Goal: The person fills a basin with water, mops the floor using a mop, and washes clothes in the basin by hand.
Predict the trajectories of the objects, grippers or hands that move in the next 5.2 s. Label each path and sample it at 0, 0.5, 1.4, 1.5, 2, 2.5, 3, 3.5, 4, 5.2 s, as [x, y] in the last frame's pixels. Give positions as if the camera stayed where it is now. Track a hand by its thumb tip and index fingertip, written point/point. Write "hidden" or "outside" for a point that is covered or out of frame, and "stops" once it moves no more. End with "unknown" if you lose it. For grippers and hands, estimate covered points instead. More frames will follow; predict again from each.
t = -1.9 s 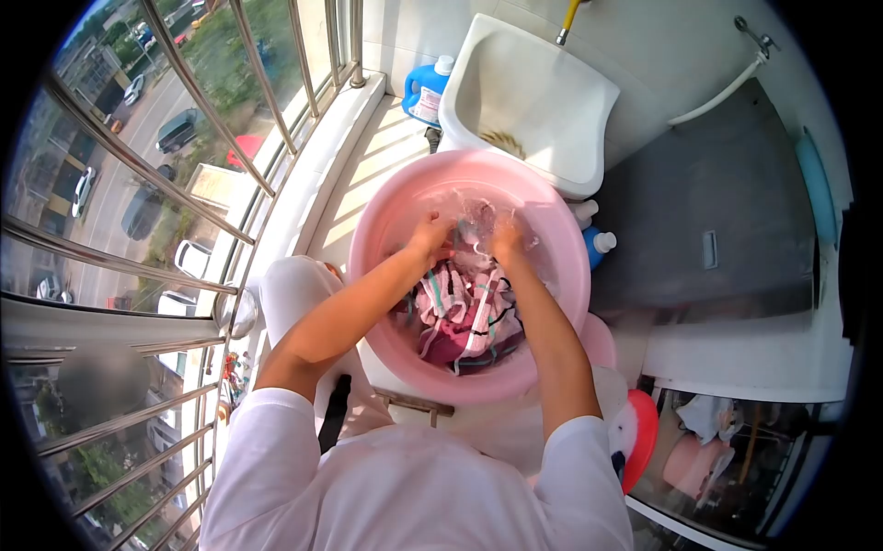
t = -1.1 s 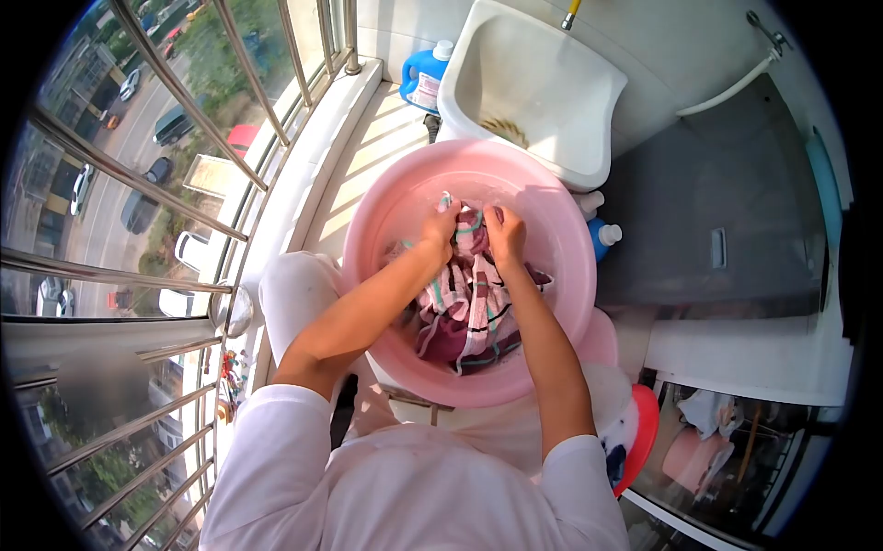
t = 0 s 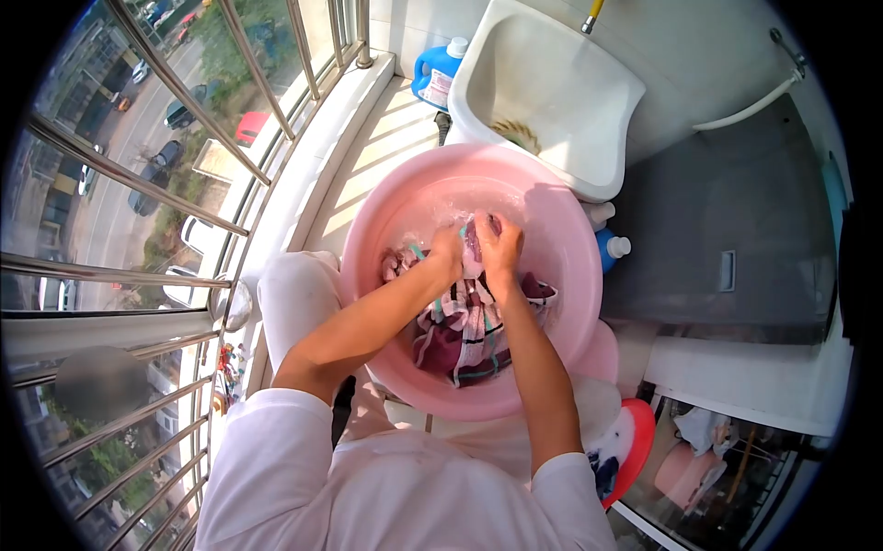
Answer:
pink and maroon plaid garment: [466, 296] [470, 294] [468, 290] [468, 295] [464, 296] [471, 292] [471, 311] [469, 315] [486, 297] [463, 284]
left hand: [463, 222]/[468, 224] [459, 204]/[437, 196] [452, 200]/[442, 201] [450, 201]/[436, 196] [479, 214]/[471, 206] [470, 215]/[456, 203] [470, 328]/[462, 317] [488, 269]/[499, 248] [507, 241]/[505, 221] [469, 204]/[486, 221]
right hand: [478, 215]/[483, 218] [492, 239]/[504, 208] [497, 217]/[507, 212] [482, 247]/[489, 222] [450, 276]/[459, 261] [511, 209]/[517, 220] [498, 267]/[519, 257] [486, 285]/[498, 255] [536, 293]/[550, 272] [482, 271]/[484, 234]

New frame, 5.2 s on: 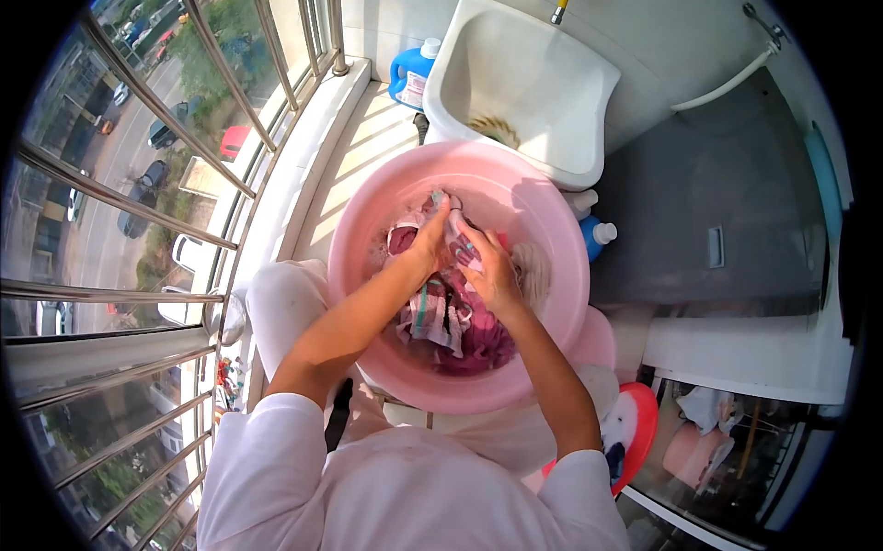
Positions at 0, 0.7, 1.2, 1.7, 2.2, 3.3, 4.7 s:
pink and maroon plaid garment: [448, 280] [458, 270] [488, 267] [455, 300] [478, 295] [452, 280] [454, 282]
left hand: [449, 200]/[468, 216] [456, 230]/[445, 215] [511, 216]/[511, 196] [500, 307]/[496, 282] [479, 285]/[489, 270] [455, 211]/[462, 211] [443, 204]/[445, 205]
right hand: [465, 265]/[464, 229] [483, 228]/[495, 215] [549, 218]/[555, 179] [509, 299]/[499, 285] [529, 251]/[520, 212] [435, 258]/[447, 247] [474, 199]/[479, 203]

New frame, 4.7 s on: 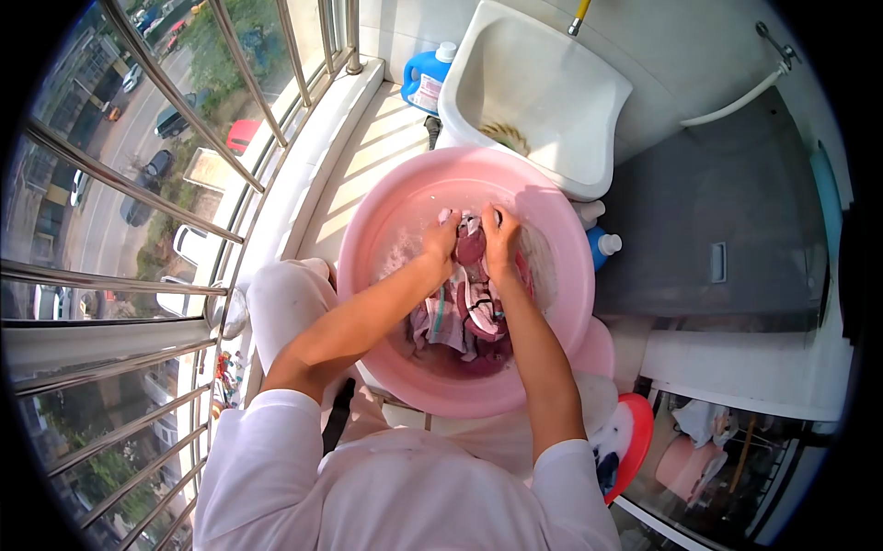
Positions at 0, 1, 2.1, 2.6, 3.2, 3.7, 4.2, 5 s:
pink and maroon plaid garment: [462, 287] [457, 290] [489, 279] [505, 275] [453, 289] [452, 295] [456, 292] [460, 291]
left hand: [456, 208]/[457, 210] [464, 217]/[471, 223] [495, 231]/[500, 196] [477, 216]/[471, 195] [464, 232]/[454, 232] [450, 215]/[463, 228] [441, 218]/[449, 224] [493, 213]/[487, 219]
right hand: [487, 206]/[491, 210] [466, 232]/[471, 235] [545, 286]/[557, 262] [591, 251]/[602, 211] [479, 242]/[483, 218] [455, 234]/[462, 239] [483, 253]/[484, 235] [515, 246]/[509, 240]

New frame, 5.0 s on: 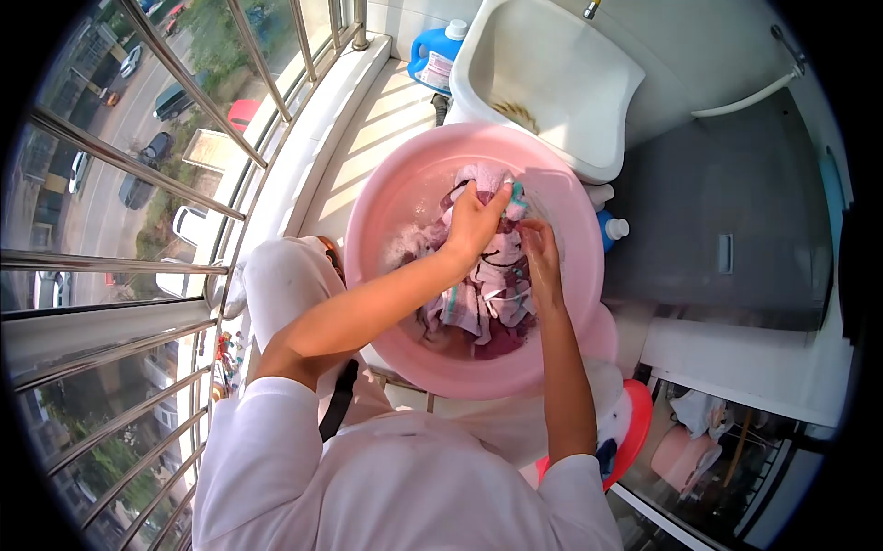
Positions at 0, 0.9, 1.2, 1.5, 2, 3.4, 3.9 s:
left hand: [510, 190]/[503, 195] [463, 180]/[478, 193] [460, 190]/[467, 188] [448, 192]/[421, 180] [471, 197]/[471, 213] [457, 198]/[464, 205] [453, 206]/[429, 179]
right hand: [530, 225]/[522, 218] [436, 261]/[443, 244] [490, 188]/[495, 192] [473, 232]/[474, 206] [430, 259]/[441, 248] [474, 189]/[481, 192] [480, 225]/[477, 208]

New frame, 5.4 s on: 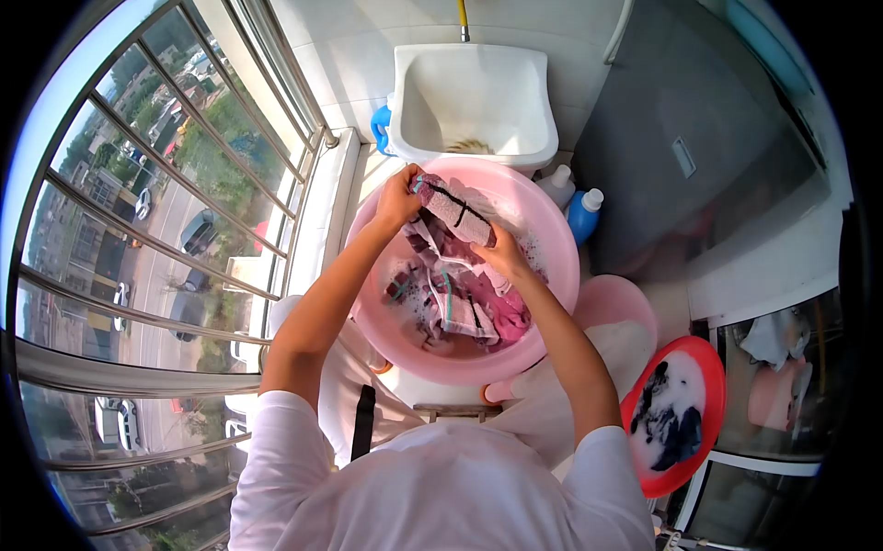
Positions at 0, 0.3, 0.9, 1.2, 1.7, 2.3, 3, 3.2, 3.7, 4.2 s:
pink and maroon plaid garment: [450, 259] [460, 275] [481, 162] [477, 174] [476, 213] [485, 204] [449, 242] [441, 236] [445, 246] [454, 243]
bright pink and beige garment: [472, 224] [472, 224] [503, 249] [494, 261] [463, 293] [455, 307] stops
left hand: [428, 190]/[423, 181] [431, 242]/[434, 226] [486, 232]/[495, 211] [476, 269]/[482, 253] [444, 356]/[453, 339] [454, 218]/[449, 201] [470, 286]/[468, 281] [472, 244]/[476, 252] [460, 237]/[471, 242] [498, 250]/[489, 238]
right hand: [473, 245]/[478, 221] [486, 278]/[481, 254] [491, 135]/[484, 119] [490, 145]/[485, 131] [498, 200]/[499, 179] [525, 212]/[526, 188] [485, 244]/[487, 230] [475, 235]/[475, 208] [454, 230]/[463, 232] [466, 231]/[475, 216]

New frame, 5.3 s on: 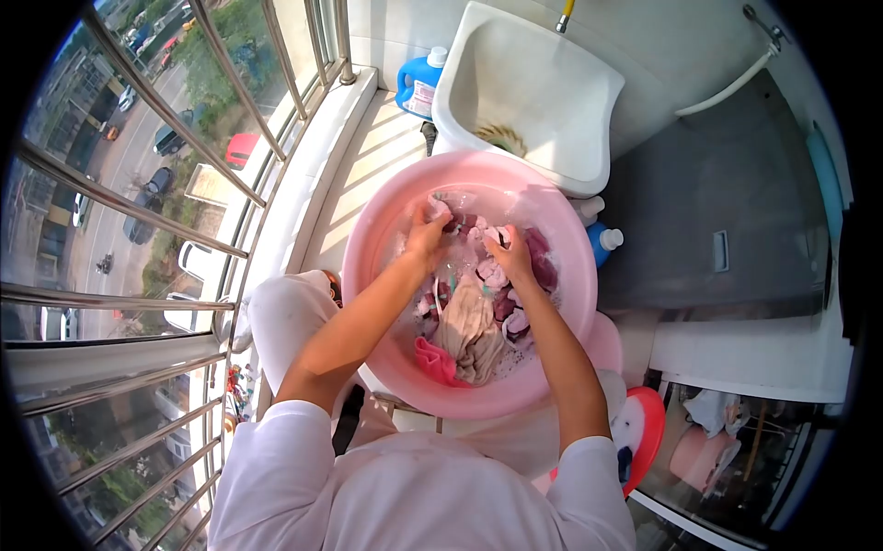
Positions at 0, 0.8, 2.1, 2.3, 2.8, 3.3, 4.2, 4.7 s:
pink and maroon plaid garment: [476, 248] [472, 262] [483, 247] [473, 266] [471, 254] [475, 248] [467, 251] [474, 268]
left hand: [450, 210]/[433, 201] [465, 222]/[470, 226] [464, 215]/[475, 225] [474, 208]/[490, 229] [458, 204]/[456, 209] [460, 212]/[446, 211] [448, 211]/[437, 204] [476, 217]/[476, 208]
right hand: [492, 234]/[505, 226] [477, 232]/[479, 241] [486, 252]/[505, 217] [465, 300]/[476, 264] [492, 208]/[499, 220] [474, 252]/[477, 217] [475, 246]/[485, 220] [438, 282]/[451, 277]

